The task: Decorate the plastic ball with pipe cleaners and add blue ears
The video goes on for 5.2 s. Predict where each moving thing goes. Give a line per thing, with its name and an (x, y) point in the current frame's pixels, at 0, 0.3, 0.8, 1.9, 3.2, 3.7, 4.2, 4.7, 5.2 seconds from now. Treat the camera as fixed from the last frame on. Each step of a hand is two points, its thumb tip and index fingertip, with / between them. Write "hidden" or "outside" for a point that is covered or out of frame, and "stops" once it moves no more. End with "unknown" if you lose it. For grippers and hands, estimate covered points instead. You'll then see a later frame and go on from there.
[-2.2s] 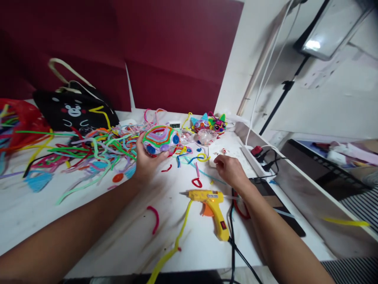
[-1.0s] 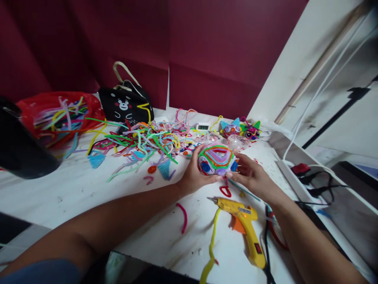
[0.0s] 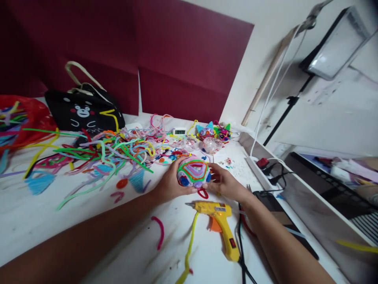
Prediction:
ball wrapped in multicolored pipe cleaners: (194, 173) (193, 174) (194, 175) (193, 176) (193, 172) (194, 172) (193, 171) (190, 167) (167, 135)
left hand: (196, 190)/(187, 158) (190, 177)/(186, 158) (190, 180)/(187, 157) (191, 195)/(188, 157) (191, 194)/(188, 155) (192, 196)/(186, 153) (191, 196)/(183, 150) (185, 177)/(183, 148) (154, 132)/(166, 128)
right hand: (202, 188)/(202, 167) (202, 187)/(202, 167) (205, 187)/(204, 166) (201, 191)/(202, 165) (202, 194)/(204, 158) (203, 195)/(204, 159) (202, 191)/(204, 159) (207, 178)/(205, 161) (219, 161)/(215, 164)

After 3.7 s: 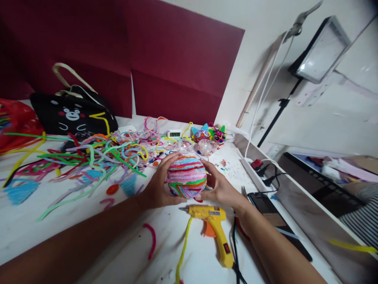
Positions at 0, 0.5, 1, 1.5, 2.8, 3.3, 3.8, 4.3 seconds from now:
ball wrapped in multicolored pipe cleaners: (187, 176) (186, 175) (183, 170) (159, 138) (127, 150) (127, 150) (148, 165) (176, 197)
blue triangular pipe cleaner ear: (128, 185) (128, 185) (128, 185) (128, 185) (127, 190) (146, 186) (157, 188) (157, 188)
left hand: (185, 201)/(178, 157) (184, 202)/(176, 154) (177, 182)/(176, 151) (144, 136)/(159, 132) (122, 159)/(115, 139) (125, 156)/(113, 137) (144, 175)/(138, 149) (161, 220)/(165, 168)
right hand: (196, 200)/(197, 162) (195, 196)/(198, 162) (200, 182)/(198, 165) (212, 164)/(209, 167) (133, 193)/(140, 181) (144, 191)/(147, 171) (170, 191)/(176, 160) (173, 232)/(187, 169)

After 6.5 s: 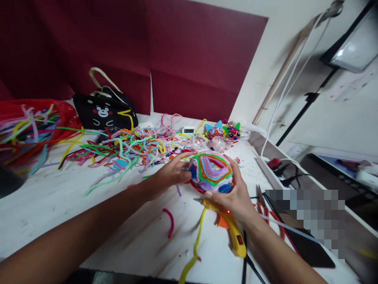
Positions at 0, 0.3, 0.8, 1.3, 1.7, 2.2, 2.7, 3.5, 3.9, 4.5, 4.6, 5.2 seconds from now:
ball wrapped in multicolored pipe cleaners: (211, 174) (191, 165) (167, 144) (169, 147) (177, 156) (182, 163) (184, 159) stops
blue triangular pipe cleaner ear: hidden hidden (184, 174) (191, 162) (205, 157) (208, 161) (211, 161) (201, 172) (200, 171) (199, 170) (200, 170) (197, 172)
left hand: (191, 173)/(194, 155) (183, 173)/(188, 151) (159, 147)/(166, 136) (163, 150)/(167, 138) (172, 159)/(171, 144) (183, 173)/(178, 148) (199, 166)/(200, 166) (198, 178)/(195, 183) stops
right hand: (204, 191)/(222, 156) (189, 192)/(205, 143) (188, 180)/(181, 172) (196, 164)/(194, 161) (210, 159)/(211, 153) (214, 165)/(217, 157) (216, 168)/(219, 154) (201, 185)/(201, 175) (202, 183)/(206, 171) (199, 185)/(205, 171) (198, 185)/(204, 173) (200, 185)/(202, 183)

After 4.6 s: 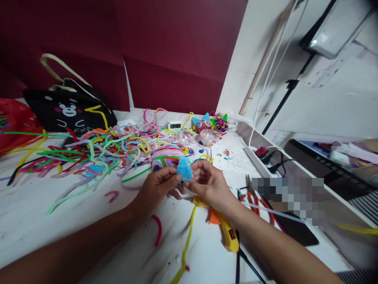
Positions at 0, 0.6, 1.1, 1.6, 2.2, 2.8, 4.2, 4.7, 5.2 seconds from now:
blue triangular pipe cleaner ear: (184, 169) (182, 171) (180, 169) (180, 170) (180, 177) (180, 175) (182, 173) (182, 177) (180, 173)
left hand: (185, 177)/(184, 180) (184, 179)/(183, 181) (184, 179)/(183, 180) (184, 178)/(181, 180) (182, 175)/(176, 183) (185, 178)/(180, 186) (182, 171)/(181, 180) (182, 173)/(181, 182) (180, 169)/(178, 177)
right hand: (184, 185)/(191, 171) (187, 184)/(189, 182) (183, 182)/(188, 180) (184, 182)/(188, 181) (182, 190)/(186, 177) (188, 185)/(186, 187) (193, 177)/(191, 159) (192, 182)/(182, 170) (188, 180)/(191, 190)

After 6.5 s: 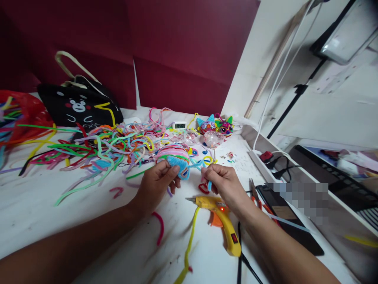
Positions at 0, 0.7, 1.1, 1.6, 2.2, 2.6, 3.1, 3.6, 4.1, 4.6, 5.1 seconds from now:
blue triangular pipe cleaner ear: (180, 166) (185, 173) (186, 173) (183, 182) (184, 186) (182, 182) (185, 180) (185, 181) (186, 170) stops
left hand: (181, 168)/(179, 175) (186, 173)/(183, 181) (187, 174)/(184, 180) (189, 177)/(186, 183) (189, 183)/(187, 188) (189, 180)/(186, 181) (189, 175)/(188, 175) (191, 178)/(186, 171) (190, 180)/(186, 185) (190, 181)/(184, 185) (189, 176)/(184, 182)
right hand: (200, 170)/(207, 184) (192, 177)/(195, 182) (195, 174)/(196, 179) (194, 184)/(191, 184) (192, 183)/(192, 188) (194, 181)/(191, 179) (195, 173)/(196, 171) (188, 185)/(194, 185) (189, 184)/(196, 179) (187, 184)/(193, 182) (195, 175)/(194, 175)

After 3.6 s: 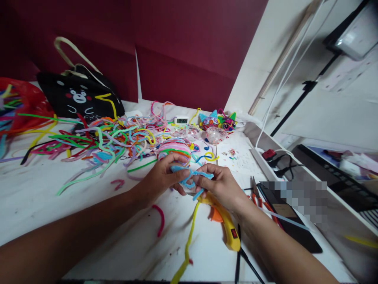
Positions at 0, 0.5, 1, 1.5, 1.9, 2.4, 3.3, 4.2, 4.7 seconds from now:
blue triangular pipe cleaner ear: (187, 175) (188, 165) (187, 165) (187, 166) (188, 167) (187, 166) (184, 166) (187, 174) (187, 177)
left hand: (193, 173)/(188, 165) (192, 175)/(188, 180) (192, 175)/(185, 180) (190, 171)/(186, 176) (190, 171)/(184, 178) (190, 171)/(186, 176) (189, 177)/(181, 184) (187, 183)/(178, 189) (187, 185)/(178, 192)
right hand: (190, 179)/(195, 180) (191, 179)/(198, 174) (189, 179)/(194, 177) (197, 170)/(196, 170) (194, 175)/(196, 175) (197, 170)/(199, 172) (196, 179)/(193, 179) (197, 184)/(194, 191) (193, 186)/(195, 193)

